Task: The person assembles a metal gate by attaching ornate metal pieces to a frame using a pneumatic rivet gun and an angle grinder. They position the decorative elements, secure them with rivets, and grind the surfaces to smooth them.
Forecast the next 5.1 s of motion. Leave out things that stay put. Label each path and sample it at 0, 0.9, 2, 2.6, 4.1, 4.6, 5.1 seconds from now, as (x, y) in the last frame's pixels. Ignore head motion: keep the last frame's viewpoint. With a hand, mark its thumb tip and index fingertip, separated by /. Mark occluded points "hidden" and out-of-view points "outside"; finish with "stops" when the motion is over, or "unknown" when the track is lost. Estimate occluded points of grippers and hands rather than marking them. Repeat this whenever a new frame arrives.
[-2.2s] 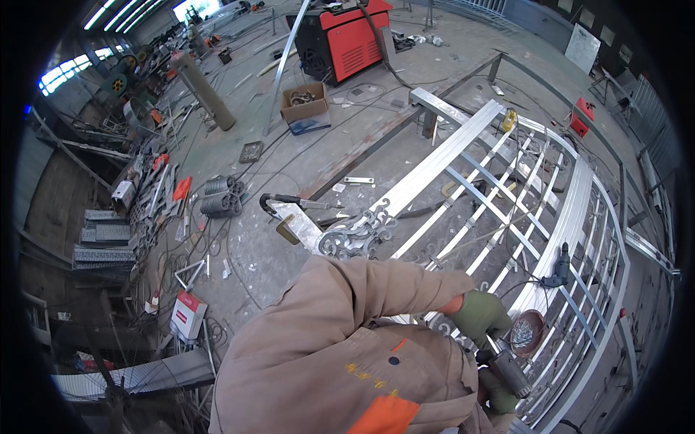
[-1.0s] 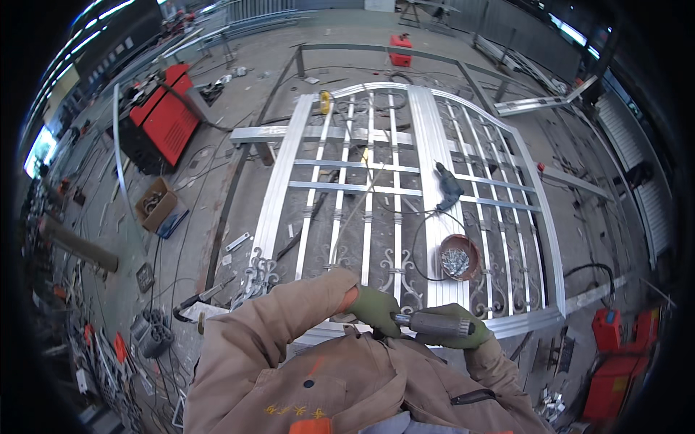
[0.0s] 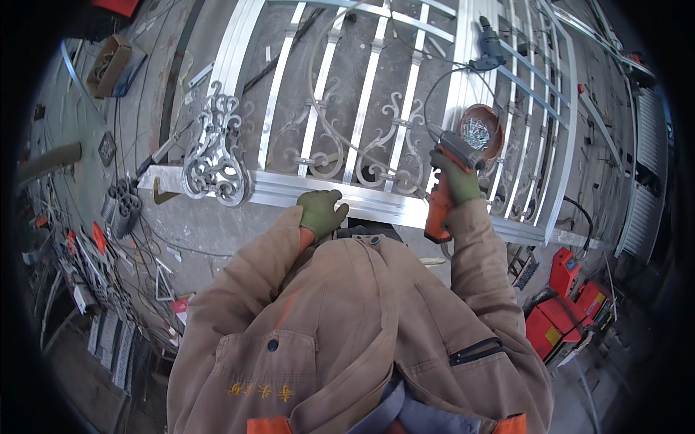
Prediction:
orange and grey pneumatic rivet gun: (450, 176) (432, 158) (427, 158) (428, 155) (442, 144) (435, 160) (445, 183)
left hand: (345, 207)/(337, 198) (345, 212)/(337, 209) (342, 206)/(335, 201) (344, 204)/(338, 201) (355, 177)/(351, 178) (384, 107)/(392, 110) (376, 109)/(379, 111)
right hand: (437, 157)/(437, 150) (417, 145)/(421, 140) (411, 148)/(417, 145) (411, 144)/(413, 140) (425, 122)/(424, 111) (410, 156)/(408, 137) (423, 174)/(422, 152)

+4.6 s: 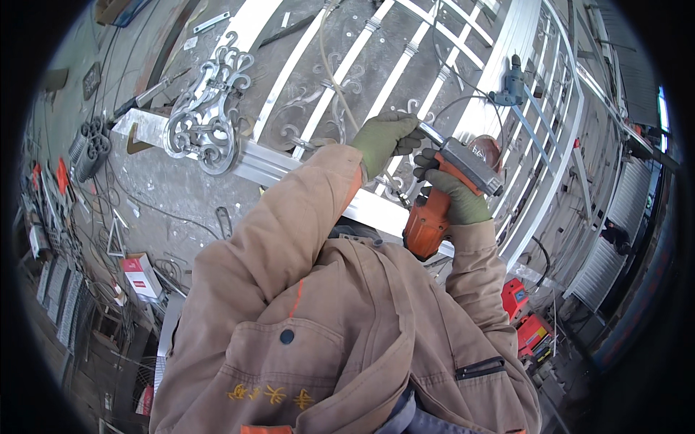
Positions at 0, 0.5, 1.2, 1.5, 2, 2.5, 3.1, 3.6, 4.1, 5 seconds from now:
orange and grey pneumatic rivet gun: (450, 184) (458, 212) (441, 187) (489, 219) (421, 192) (343, 164) (336, 164) (334, 164) (319, 160) (327, 150)
beige air hose: (337, 91) (337, 91) (253, 138) (343, 65) (332, 88) stops
left hand: (415, 116)/(418, 121) (405, 116)/(404, 117) (259, 150)/(252, 138) (353, 79)/(349, 53) (358, 192)/(363, 177) (314, 186)/(308, 174) (312, 190)/(307, 176) (311, 192)/(307, 176) (307, 169)/(303, 163) (331, 145)/(330, 133)
right hand: (431, 176)/(431, 154) (441, 198)/(443, 175) (442, 157)/(434, 133) (476, 209)/(478, 173) (403, 192)/(406, 175) (330, 178)/(332, 164) (325, 177)/(330, 162) (323, 177)/(332, 159) (314, 172)/(323, 156) (313, 178)/(316, 155)

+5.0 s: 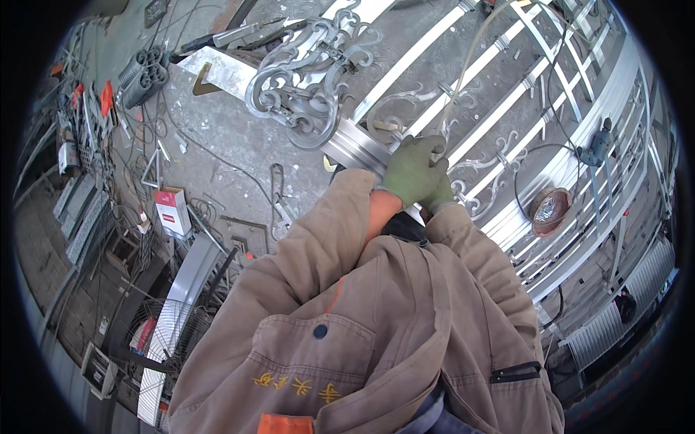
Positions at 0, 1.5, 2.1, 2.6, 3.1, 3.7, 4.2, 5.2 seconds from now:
orange and grey pneumatic rivet gun: (430, 158) (426, 154) (508, 167) (487, 129) (486, 123) (484, 121) (477, 121) (473, 120)
left hand: (443, 161)/(443, 146) (453, 177)/(450, 158) (411, 165)/(409, 147) (394, 168)/(393, 144) stops
right hand: (404, 179)/(411, 155) (409, 182)/(417, 161) (493, 168)/(498, 149) (469, 129)/(471, 115) (469, 126)/(470, 114) (470, 125)/(470, 111) (462, 125)/(465, 114) (458, 123)/(463, 114)

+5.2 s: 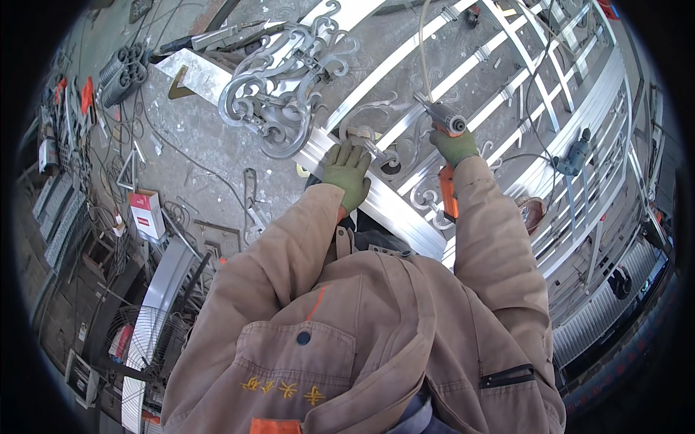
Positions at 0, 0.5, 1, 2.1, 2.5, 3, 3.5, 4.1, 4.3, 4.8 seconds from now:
orange and grey pneumatic rivet gun: (447, 130) (446, 128) (427, 144) (435, 360) (451, 378) (481, 401) (509, 320) (514, 289) (505, 282) (507, 283)
beige air hose: (424, 59) (424, 59) (424, 59) (474, 246) (532, 203) (528, 297) (552, 261) stops
left hand: (366, 179)/(367, 154) (365, 179)/(367, 154) (362, 181)/(365, 154) (495, 291)/(484, 276) (581, 285)/(576, 274) (542, 331)/(543, 317) (480, 287)/(477, 272) (478, 277)/(473, 264) (472, 275)/(469, 261) (470, 280)/(469, 269)
right hand: (432, 133)/(437, 123) (430, 132)/(437, 122) (419, 154)/(431, 137) (457, 375)/(462, 360) (459, 399)/(469, 389) (484, 410)/(491, 410) (507, 321)/(512, 314) (507, 294)/(508, 285) (503, 283)/(506, 274) (500, 286)/(500, 276)

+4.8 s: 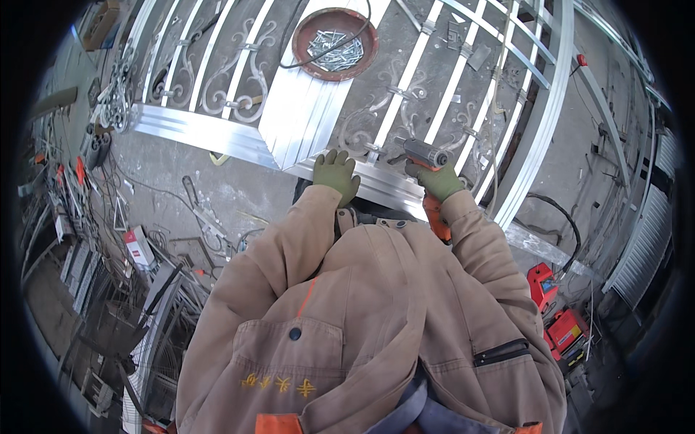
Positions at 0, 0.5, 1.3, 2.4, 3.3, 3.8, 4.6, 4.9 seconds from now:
orange and grey pneumatic rivet gun: (426, 161) (404, 165) (398, 164) (394, 167) (395, 161) (409, 167) (433, 117) (431, 116)
left hand: (355, 179)/(349, 164) (355, 179)/(351, 163) (355, 181)/(352, 162) (408, 171)/(389, 155) (408, 164)/(386, 154) (424, 178)/(411, 158) (384, 180)/(368, 160) (383, 178)/(367, 160)
right hand: (407, 167)/(410, 156) (391, 177)/(399, 166) (389, 176)/(397, 165) (382, 176)/(390, 164) (384, 172)/(392, 161) (400, 168)/(401, 159) (417, 118)/(420, 113) (415, 117)/(419, 113)

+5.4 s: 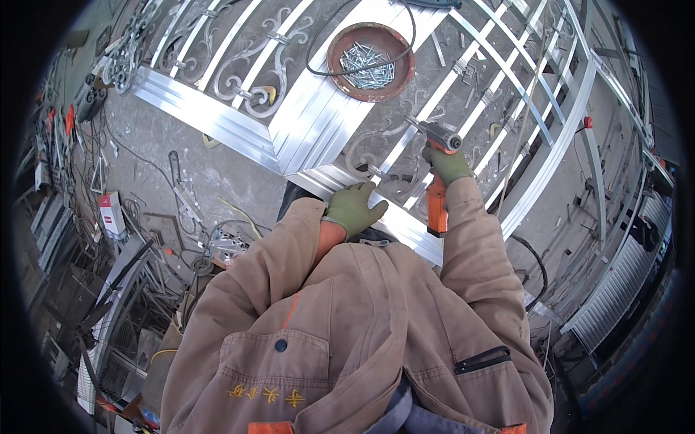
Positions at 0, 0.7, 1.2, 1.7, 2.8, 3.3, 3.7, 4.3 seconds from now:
orange and grey pneumatic rivet gun: (439, 154) (439, 153) (434, 147) (428, 144) (434, 144) (453, 162) (495, 235) (462, 250)
left hand: (384, 205)/(370, 184) (384, 204)/(371, 183) (388, 210)/(376, 188) (379, 205)/(367, 182) (244, 206)/(237, 205) (264, 200)/(258, 197) (291, 221)/(287, 222) (293, 230)/(288, 231)
right hand: (424, 151)/(429, 149) (423, 152)/(427, 151) (418, 150)/(423, 147) (416, 147)/(421, 144) (416, 152)/(419, 148) (459, 171)/(463, 168) (487, 238)/(492, 229) (458, 249)/(458, 238)

